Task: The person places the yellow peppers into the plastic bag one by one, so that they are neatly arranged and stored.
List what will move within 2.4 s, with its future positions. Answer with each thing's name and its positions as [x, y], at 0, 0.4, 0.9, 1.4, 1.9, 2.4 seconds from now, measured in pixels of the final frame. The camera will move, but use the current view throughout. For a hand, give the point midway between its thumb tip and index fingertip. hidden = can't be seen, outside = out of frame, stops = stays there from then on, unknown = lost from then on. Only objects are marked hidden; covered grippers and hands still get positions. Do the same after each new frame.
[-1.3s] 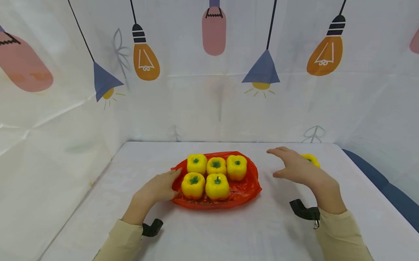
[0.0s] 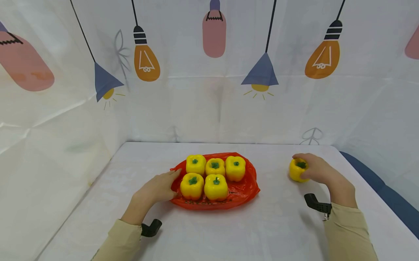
yellow bell pepper: [299, 170] [292, 172] [281, 167] [263, 168] [244, 179] [239, 185]
right hand: [301, 169] [293, 170] [282, 166] [262, 169] [243, 180] [240, 185]

